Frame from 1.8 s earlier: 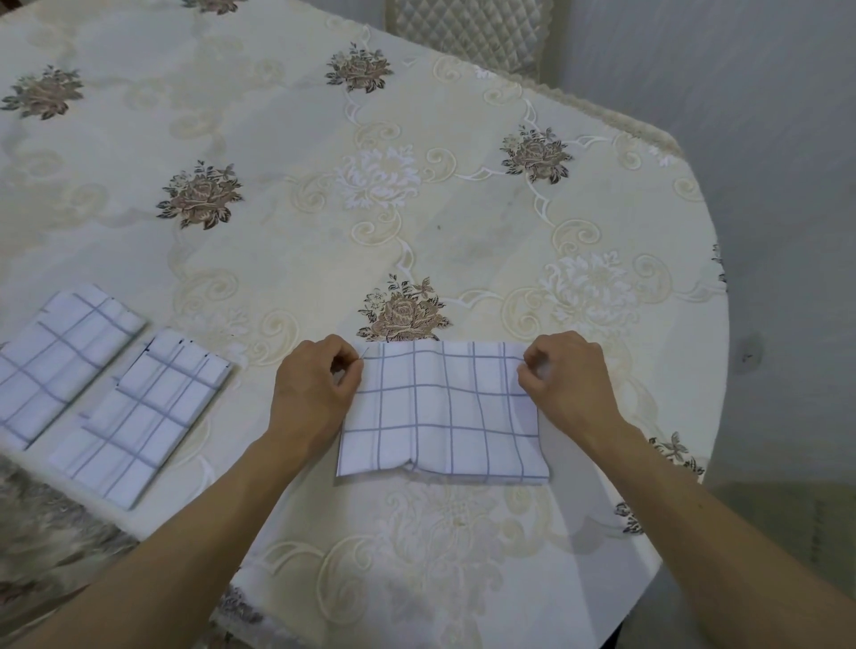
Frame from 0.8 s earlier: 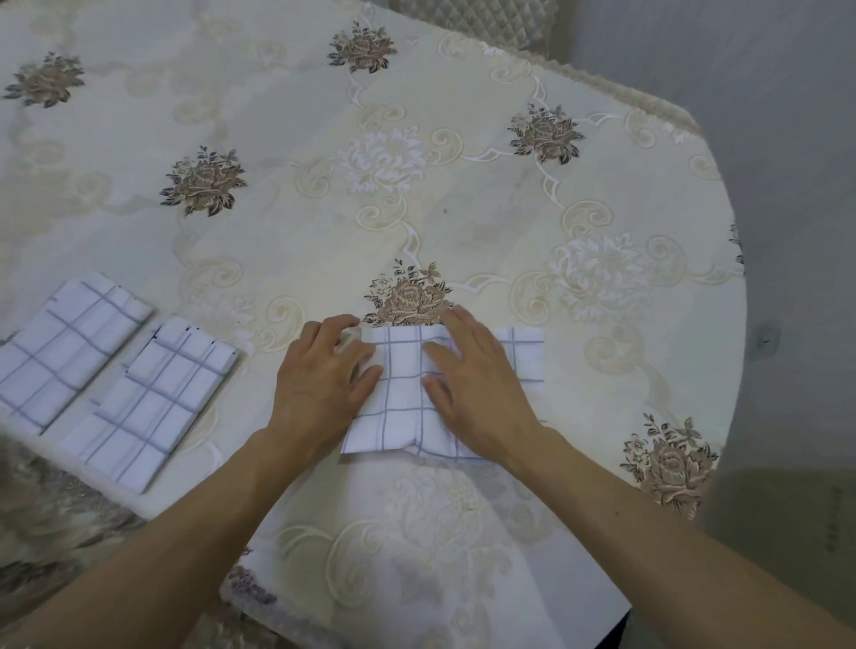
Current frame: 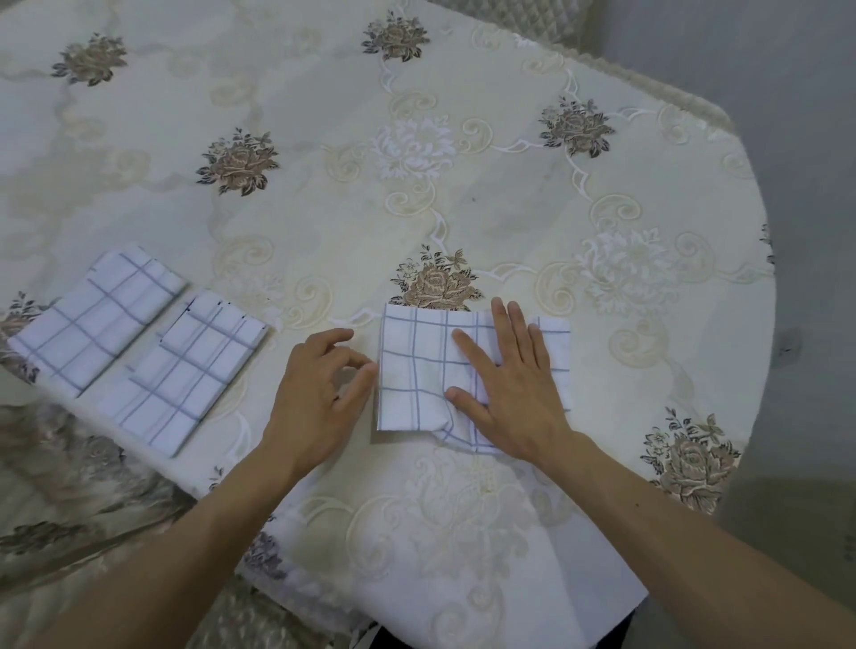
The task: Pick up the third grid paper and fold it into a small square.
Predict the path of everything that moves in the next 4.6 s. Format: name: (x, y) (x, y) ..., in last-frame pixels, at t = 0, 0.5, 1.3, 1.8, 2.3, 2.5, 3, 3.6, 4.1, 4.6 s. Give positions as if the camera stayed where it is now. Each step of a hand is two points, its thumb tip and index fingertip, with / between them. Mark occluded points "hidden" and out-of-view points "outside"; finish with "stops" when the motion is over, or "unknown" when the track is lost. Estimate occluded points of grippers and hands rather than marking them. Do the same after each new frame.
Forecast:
left hand: (372, 367)/(372, 371) (396, 449)/(383, 420) (397, 396)/(385, 360) (439, 394)/(426, 345) (422, 379)/(387, 320) (417, 371)/(383, 312) (409, 366)/(377, 307) (407, 378)/(387, 328) (404, 403)/(392, 356) (379, 451)/(379, 415)
right hand: (453, 382)/(465, 329) (452, 383)/(465, 329) (447, 387)/(465, 329) (477, 394)/(495, 340) (480, 366)/(509, 316) (452, 379)/(471, 328) (505, 368)/(550, 325) (457, 367)/(493, 313) (478, 380)/(491, 333) (431, 424)/(428, 386)

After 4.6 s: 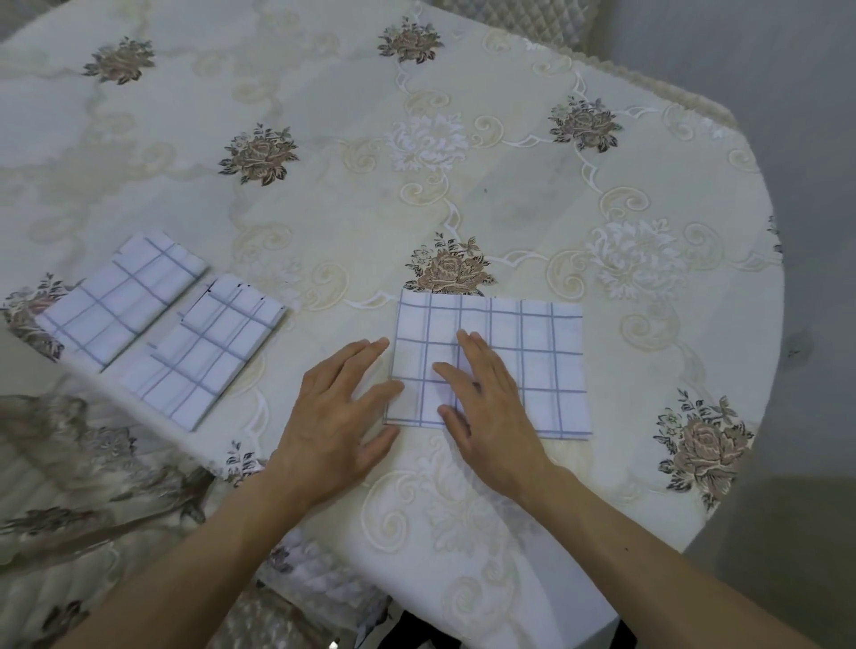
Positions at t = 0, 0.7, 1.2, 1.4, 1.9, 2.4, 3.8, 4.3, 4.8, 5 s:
white grid paper with blue lines: (490, 364) (491, 365) (489, 362) (489, 363) (491, 363) (492, 365) (479, 291) (484, 228) (464, 357) (458, 376)
left hand: (394, 428)/(394, 392) (400, 426)/(398, 416) (406, 420)/(381, 404) (397, 435)/(376, 418) (385, 403)/(387, 415) (397, 380)/(402, 402) (422, 282)/(420, 255) (415, 221)/(410, 186) (392, 377)/(410, 364) (396, 400)/(409, 394)
right hand: (445, 403)/(442, 366) (420, 435)/(427, 384) (424, 440)/(427, 384) (424, 440)/(427, 385) (422, 442)/(428, 385) (443, 402)/(434, 391) (539, 301)/(533, 285) (558, 241)/(565, 225) (538, 376)/(531, 368) (525, 400)/(515, 383)

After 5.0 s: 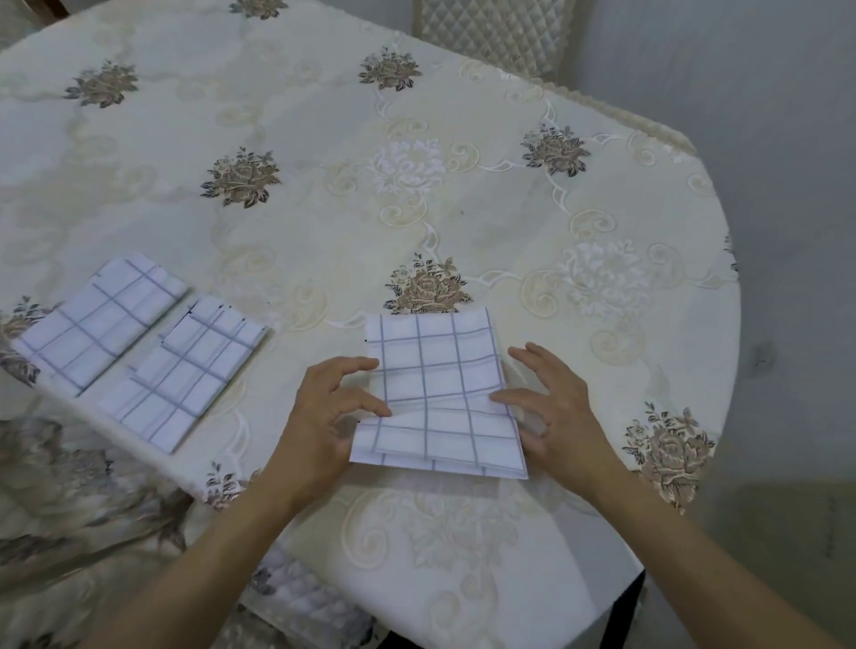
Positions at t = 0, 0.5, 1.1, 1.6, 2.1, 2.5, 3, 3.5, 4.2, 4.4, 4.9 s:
white grid paper with blue lines: (436, 393) (435, 389) (431, 360) (435, 352) stops
left hand: (376, 418)/(388, 412) (367, 428)/(382, 428) (373, 384)/(382, 384) (381, 375)/(371, 388) (380, 361)/(373, 385) (376, 360)/(368, 388) (375, 370)/(381, 337) (416, 358)/(407, 317) (385, 339)/(370, 296) (385, 339)/(370, 296) (432, 352)/(424, 309)
right hand: (500, 415)/(491, 399) (499, 418)/(493, 410) (492, 394)/(503, 408) (494, 381)/(510, 408) (496, 371)/(507, 403) (496, 363)/(506, 394) (497, 368)/(504, 337) (436, 355)/(448, 316) (477, 355)/(505, 313) (492, 354)/(513, 314) (464, 353)/(464, 316)

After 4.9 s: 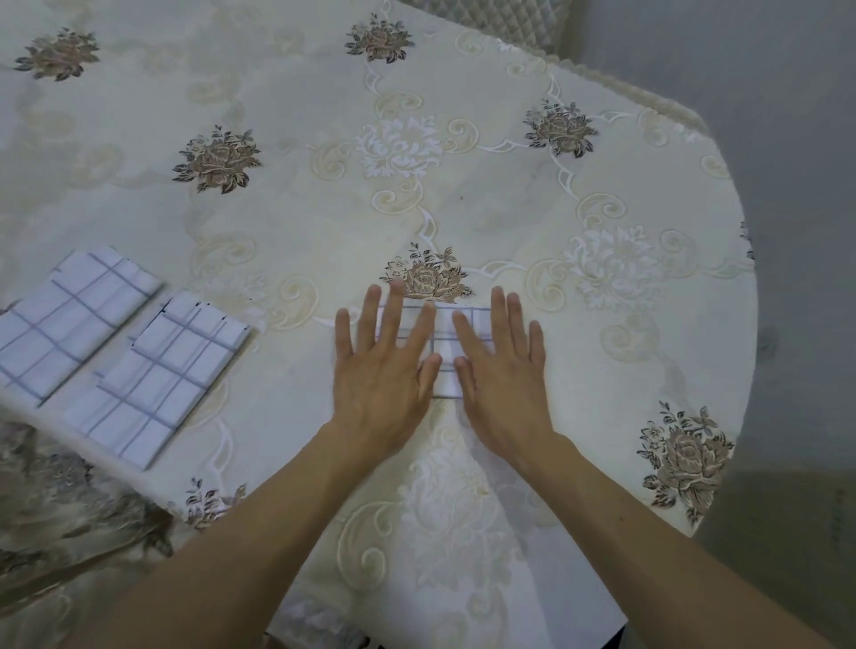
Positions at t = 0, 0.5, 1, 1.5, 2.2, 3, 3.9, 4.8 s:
white grid paper with blue lines: (436, 351) (435, 349) (435, 349) (436, 348) (391, 346) (248, 420) (265, 446) (265, 448)
left hand: (432, 352)/(422, 305) (394, 342)/(371, 293) (395, 383)/(384, 347) (405, 381)/(399, 387) (329, 375)/(323, 379) (183, 509)/(205, 513) (263, 523)/(252, 539) (238, 480)/(160, 477)
right hand: (466, 353)/(465, 311) (501, 357)/(511, 312) (485, 392)/(492, 359) (477, 406)/(483, 374) (454, 341)/(450, 341) (326, 350)/(326, 361) (323, 418)/(344, 405) (290, 401)/(270, 339)

